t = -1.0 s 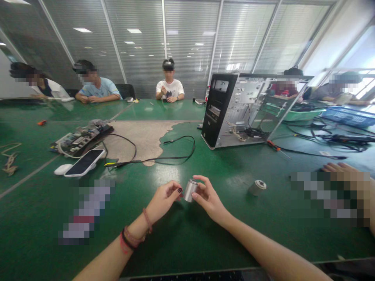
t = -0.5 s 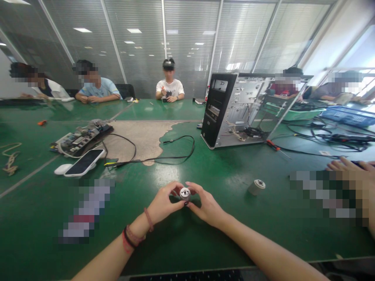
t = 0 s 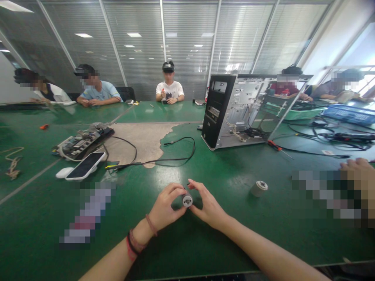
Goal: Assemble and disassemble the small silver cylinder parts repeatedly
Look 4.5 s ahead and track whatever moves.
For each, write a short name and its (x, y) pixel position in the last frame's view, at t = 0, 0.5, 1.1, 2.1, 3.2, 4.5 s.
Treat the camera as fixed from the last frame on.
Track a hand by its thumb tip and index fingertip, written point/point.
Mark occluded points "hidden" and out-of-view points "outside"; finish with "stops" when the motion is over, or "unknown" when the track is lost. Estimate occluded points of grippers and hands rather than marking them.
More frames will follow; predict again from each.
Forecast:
silver metal cylinder: (187, 201) (184, 195) (185, 200) (184, 197) (183, 199) (249, 174)
left hand: (184, 205)/(188, 196) (184, 202)/(184, 197) (186, 206)/(186, 202) (184, 203)/(185, 197) (176, 196)/(180, 196) (173, 195)/(179, 196)
right hand: (192, 206)/(190, 182) (196, 198)/(189, 185) (190, 200)/(186, 198) (193, 204)/(191, 204) (186, 206)/(184, 193) (249, 172)/(252, 171)

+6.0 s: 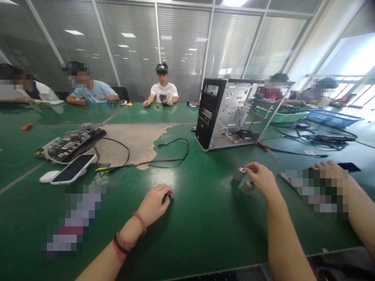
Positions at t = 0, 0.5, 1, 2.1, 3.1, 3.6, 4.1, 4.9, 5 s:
silver metal cylinder: (248, 187) (248, 187) (248, 187) (247, 191) (180, 191) (182, 200) (184, 198) (184, 194) (185, 194)
right hand: (246, 168)/(246, 169) (246, 169)/(246, 170) (244, 169)/(247, 167) (246, 193)/(254, 184) (185, 189)/(186, 177) (184, 191)/(181, 188) (185, 189)/(180, 194) (186, 186)/(181, 193) (187, 186)/(182, 193)

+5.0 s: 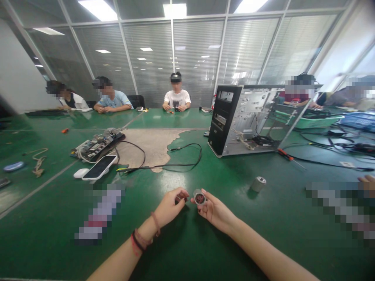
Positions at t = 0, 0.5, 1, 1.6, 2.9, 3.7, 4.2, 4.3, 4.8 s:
silver metal cylinder: (199, 197) (197, 198) (193, 204) (191, 201) (190, 200) (192, 204) stops
left hand: (185, 200)/(190, 199) (188, 200)/(190, 199) (190, 199)/(191, 198) (194, 208)/(194, 200) (190, 204)/(190, 199) (191, 210)/(193, 203) (192, 211)/(194, 204) (192, 211)/(194, 204) (192, 208)/(194, 202)
right hand: (201, 190)/(195, 197) (200, 192)/(198, 191) (194, 206)/(193, 193) (195, 210)/(191, 193) (200, 204)/(195, 195) (196, 206)/(193, 201) (197, 209)/(195, 205) (197, 209)/(195, 204) (200, 201)/(197, 199)

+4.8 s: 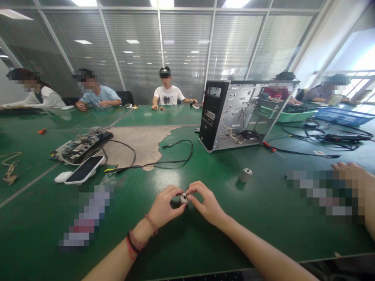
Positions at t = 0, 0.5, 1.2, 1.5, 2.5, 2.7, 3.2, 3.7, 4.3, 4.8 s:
silver metal cylinder: (184, 199) (183, 199) (183, 199) (182, 199) (251, 184) (255, 187) stops
small metal screw: (186, 194) (190, 201) hidden hidden (190, 206) (190, 206) (190, 206) (198, 196) (256, 182) hidden
left hand: (184, 203)/(185, 198) (182, 203)/(184, 196) (180, 199)/(183, 196) (173, 188)/(175, 194) (174, 194)/(175, 198) (174, 194)/(175, 197) (174, 194)/(176, 195) stops
right hand: (191, 196)/(188, 195) (193, 203)/(191, 203) (186, 209)/(184, 194) (182, 206)/(182, 195) (250, 184)/(254, 179) (254, 187)/(257, 184) (211, 197)/(211, 190) (203, 196)/(201, 197) (259, 183)/(258, 183) (257, 183)/(257, 182)

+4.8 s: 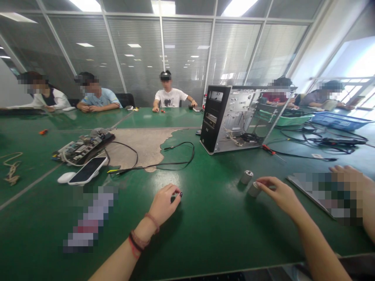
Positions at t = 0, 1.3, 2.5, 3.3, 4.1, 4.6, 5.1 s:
silver metal cylinder: (247, 177) (193, 192) (191, 198) (191, 196) (196, 193) (199, 190) (195, 192)
left hand: (179, 195)/(181, 196) (178, 195)/(181, 195) (187, 206)/(190, 196) (189, 195)/(185, 194) (184, 188)/(183, 194) stops
right hand: (259, 184)/(258, 183) (194, 198)/(190, 188) (192, 207)/(189, 198) (193, 194)/(192, 187) (198, 187)/(192, 192) (201, 186)/(195, 189) (199, 189)/(195, 186)

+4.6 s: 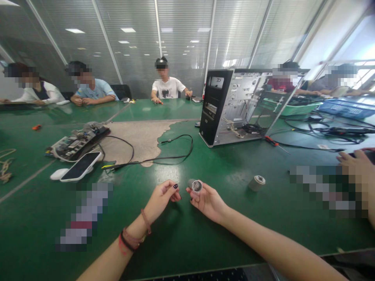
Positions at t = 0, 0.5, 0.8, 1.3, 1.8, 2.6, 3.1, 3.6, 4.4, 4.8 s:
silver metal cylinder: (196, 187) (191, 189) (187, 195) (185, 195) (185, 197) (183, 198) (184, 196) (185, 196) (181, 192) (181, 192)
left hand: (179, 185)/(179, 192) (181, 188)/(180, 193) (182, 188)/(180, 192) (187, 202)/(188, 191) (184, 202)/(187, 194) (181, 204)/(184, 195) (183, 201)/(187, 193) (183, 201)/(187, 193) (182, 198)/(184, 191) (183, 199)/(184, 190)
right hand: (198, 181)/(191, 185) (195, 186)/(192, 182) (191, 195)/(191, 183) (188, 205)/(185, 185) (191, 203)/(186, 181) (195, 197)/(187, 188) (194, 198)/(187, 190) (189, 199)/(184, 194) (191, 196)/(189, 195) (190, 206)/(189, 198)

